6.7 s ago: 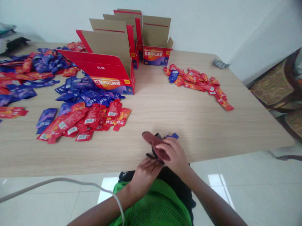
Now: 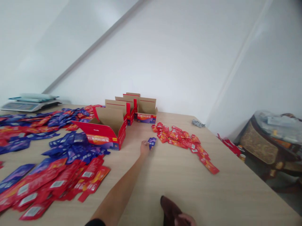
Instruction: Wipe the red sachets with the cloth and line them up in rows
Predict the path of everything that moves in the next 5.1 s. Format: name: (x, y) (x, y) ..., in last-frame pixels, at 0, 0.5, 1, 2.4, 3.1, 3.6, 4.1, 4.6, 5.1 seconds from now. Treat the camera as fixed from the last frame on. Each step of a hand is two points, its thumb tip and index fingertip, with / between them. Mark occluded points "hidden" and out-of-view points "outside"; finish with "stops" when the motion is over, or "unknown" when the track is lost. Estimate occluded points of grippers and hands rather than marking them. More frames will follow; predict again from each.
brown cloth: hidden (180, 224) (180, 225) (135, 197) (137, 193) (127, 212) (126, 218) (129, 202) (161, 206)
blue sachet: (151, 143) (136, 215) outside outside outside outside outside outside outside
left hand: (153, 140)/(151, 140) (136, 216)/(137, 206) outside outside outside outside outside outside outside

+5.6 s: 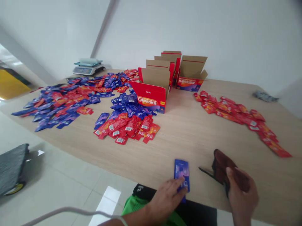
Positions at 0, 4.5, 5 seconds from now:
red sachet: (209, 107) (208, 104) (202, 108)
left hand: (182, 201)/(187, 190) (217, 116)/(214, 107) (212, 112)/(208, 107)

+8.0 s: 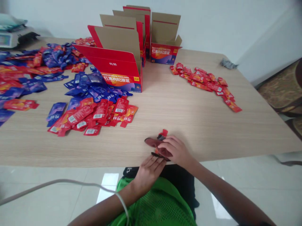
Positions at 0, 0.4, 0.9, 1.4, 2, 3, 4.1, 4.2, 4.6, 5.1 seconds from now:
brown cloth: (158, 147) (171, 118) (192, 135) (195, 132) (196, 133) (173, 129) (156, 139) (157, 136) (164, 132) (161, 130)
red sachet: (160, 144) (163, 146) (163, 148) (160, 148) (161, 149) (161, 150) (159, 153) (159, 152) (159, 151) (161, 149)
left hand: (161, 167)/(166, 162) (163, 167)/(168, 158) (161, 165)/(167, 157) (152, 147)/(150, 141) (156, 165)/(156, 156) (152, 170)/(159, 163) (153, 169)/(161, 163) stops
right hand: (161, 151)/(158, 149) (171, 121)/(170, 119) (193, 133)/(196, 131) (197, 131)/(201, 129) (198, 131)/(200, 130) (171, 135)/(170, 130) (159, 144)/(156, 141) (160, 140)/(158, 136) (166, 140)/(165, 135) (166, 133)/(163, 130)

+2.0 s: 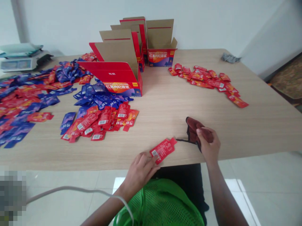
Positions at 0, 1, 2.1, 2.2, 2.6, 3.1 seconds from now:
brown cloth: (197, 132) (172, 129) (157, 140) (158, 138) (162, 134) (162, 131)
left hand: (158, 167)/(158, 158) (155, 171)/(162, 164) stops
right hand: (199, 130)/(202, 129) (171, 135)/(169, 131) (160, 146)/(157, 142) (162, 142)/(159, 138) (166, 141)/(163, 137) (167, 134)/(163, 131)

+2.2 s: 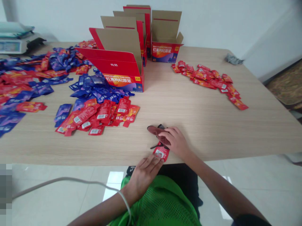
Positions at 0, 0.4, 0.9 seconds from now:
brown cloth: (159, 135) (166, 131) (164, 129)
right hand: (163, 139)/(160, 135) (169, 139)/(167, 134) (168, 132)/(165, 129)

